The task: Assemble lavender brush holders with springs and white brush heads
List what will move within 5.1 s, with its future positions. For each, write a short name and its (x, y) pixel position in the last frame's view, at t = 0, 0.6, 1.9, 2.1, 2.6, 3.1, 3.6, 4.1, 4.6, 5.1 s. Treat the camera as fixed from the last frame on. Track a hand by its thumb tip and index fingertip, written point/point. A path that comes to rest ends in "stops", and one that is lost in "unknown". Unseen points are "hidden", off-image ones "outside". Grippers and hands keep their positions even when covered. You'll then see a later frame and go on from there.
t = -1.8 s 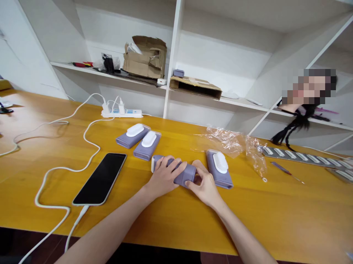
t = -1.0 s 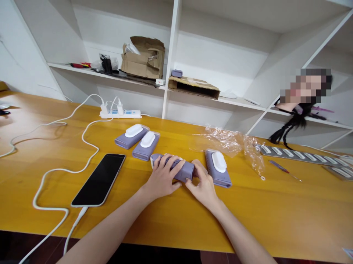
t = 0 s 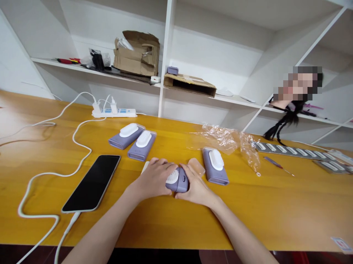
lavender brush holder with white brush head: (165, 177) (164, 172) (159, 175) (161, 172) (165, 166) (168, 164) (157, 156) (157, 156) (173, 164) (165, 154)
lavender end cap with spring: (183, 180) (183, 179) (184, 173) (184, 174) (184, 176) (187, 173) (190, 176) (191, 176) (193, 172) (192, 176)
white end cap: (145, 168) hidden hidden (143, 165) (149, 155) (151, 156) (138, 148) (139, 150) (158, 167) (149, 159)
left hand: (171, 189)/(179, 168) (164, 182)/(174, 162) (139, 188)/(148, 158) (147, 181)/(153, 157) (151, 153)/(153, 151) (152, 155)/(156, 152) (138, 148)/(141, 144) (140, 149)/(143, 148) (153, 155)/(155, 150) (159, 168)/(155, 147)
right hand: (178, 196)/(180, 163) (178, 193)/(179, 166) (171, 191)/(174, 168) (172, 189)/(175, 171) (175, 183)/(179, 168) (175, 179)/(186, 152) (187, 168)/(185, 165) (193, 171)/(193, 165) (185, 171)/(189, 160) (194, 174)/(206, 161)

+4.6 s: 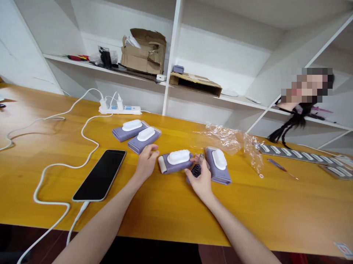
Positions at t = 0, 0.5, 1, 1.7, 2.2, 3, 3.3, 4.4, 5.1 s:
lavender brush holder with white brush head: (176, 161) (168, 151) (162, 148) (170, 173) (177, 171) (182, 174) (183, 175) (187, 172) (173, 170)
lavender end cap with spring: (196, 170) (195, 174) (196, 170) (188, 156) stops
white end cap: (162, 164) (153, 155) (142, 153) (150, 167) (158, 169) (163, 167) (164, 167) (169, 164) (166, 172)
left hand: (157, 152)/(159, 147) (163, 165)/(159, 144) (152, 165)/(155, 137) (151, 185)/(166, 156) (164, 162)/(165, 155) (165, 159)/(167, 168) (167, 160)/(169, 169) (172, 165)/(173, 156) (179, 185)/(170, 149)
right hand: (188, 169)/(192, 158) (197, 172)/(210, 159) (189, 177)/(191, 178) (199, 167)/(196, 167) (186, 177)/(189, 161) (187, 186)/(193, 166) (189, 185)/(195, 167) (194, 182)/(199, 164) (187, 189)/(187, 167)

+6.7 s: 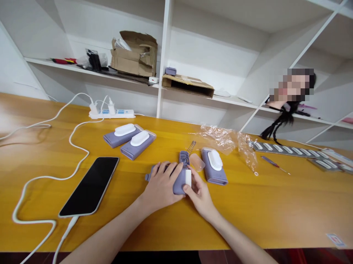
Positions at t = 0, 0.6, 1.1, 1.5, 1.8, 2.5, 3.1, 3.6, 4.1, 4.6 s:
lavender brush holder with white brush head: (168, 180) (166, 181) (164, 177) (167, 180) (168, 182) (161, 174) (162, 171) (157, 165) (162, 173) (162, 174)
left hand: (184, 191)/(183, 165) (181, 188)/(181, 169) (181, 184)/(179, 166) (183, 188)/(184, 170) (184, 189)/(182, 170) (175, 185)/(176, 163) (172, 183)/(177, 160) (145, 149)/(153, 147) (157, 155)/(163, 158) (157, 155)/(163, 160)
right hand: (185, 184)/(186, 168) (185, 184)/(184, 171) (184, 178)/(183, 169) (188, 176)/(186, 179) (187, 179)/(186, 181) (193, 170)/(192, 172) (190, 173)/(192, 174) (187, 178)/(192, 167) (177, 187)/(180, 165) (166, 188)/(170, 163)

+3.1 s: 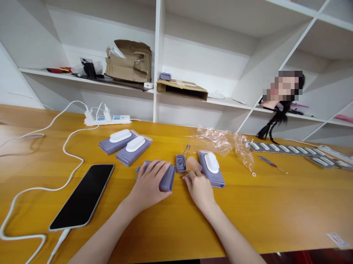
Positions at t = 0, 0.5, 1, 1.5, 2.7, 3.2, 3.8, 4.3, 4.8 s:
lavender brush holder with white brush head: (157, 177) (152, 171) (157, 178) (157, 180) (157, 179) (157, 179) (159, 182) (161, 180) (171, 176)
white end cap: (187, 177) (187, 179) (185, 181) (181, 183) (188, 175) stops
left hand: (168, 188)/(172, 164) (139, 154)/(147, 152) (152, 160)/(159, 163) (151, 160)/(158, 164) (149, 160)/(156, 162) (148, 160)/(155, 163) (152, 160)/(159, 165) (154, 162)/(156, 162) (159, 166)/(160, 167)
right hand: (187, 176)/(189, 178) (184, 182)/(188, 171) (172, 192)/(175, 169) (161, 193)/(165, 167) (192, 179)/(189, 171) (197, 176)/(193, 169) (195, 178)/(196, 174) (163, 200)/(168, 168) (180, 193)/(175, 167)

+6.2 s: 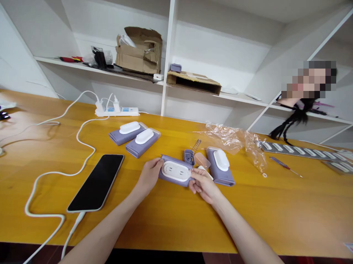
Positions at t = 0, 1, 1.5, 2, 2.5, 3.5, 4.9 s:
lavender brush holder with white brush head: (176, 172) (176, 173) (176, 174) (177, 173) (183, 176) (179, 177) (180, 180)
left hand: (164, 161)/(160, 169) (164, 161)/(164, 167) (165, 161)/(165, 163) (165, 161)/(166, 164) (175, 171)/(178, 168) (167, 163)/(165, 171) (164, 176)/(176, 152)
right hand: (188, 171)/(189, 176) (188, 168)/(189, 176) (187, 172)/(186, 176) (190, 169)/(188, 175) (195, 168)/(196, 173) (191, 167)/(192, 180) (191, 167)/(193, 174)

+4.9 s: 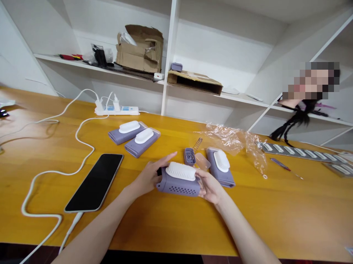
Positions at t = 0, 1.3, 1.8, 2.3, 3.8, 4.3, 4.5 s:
lavender brush holder with white brush head: (180, 180) (175, 171) (178, 174) (179, 173) (180, 174) (174, 180) (175, 181)
left hand: (163, 176)/(175, 153) (162, 171)/(169, 154) (161, 174)/(173, 153) (161, 173)/(173, 155) (164, 170)/(169, 162) (156, 172)/(166, 165) (148, 169)/(154, 156)
right hand: (191, 167)/(192, 175) (189, 172)/(190, 171) (189, 177)/(186, 167) (190, 176)/(187, 166) (191, 174)/(192, 165) (192, 178)/(188, 169) (190, 177)/(186, 171)

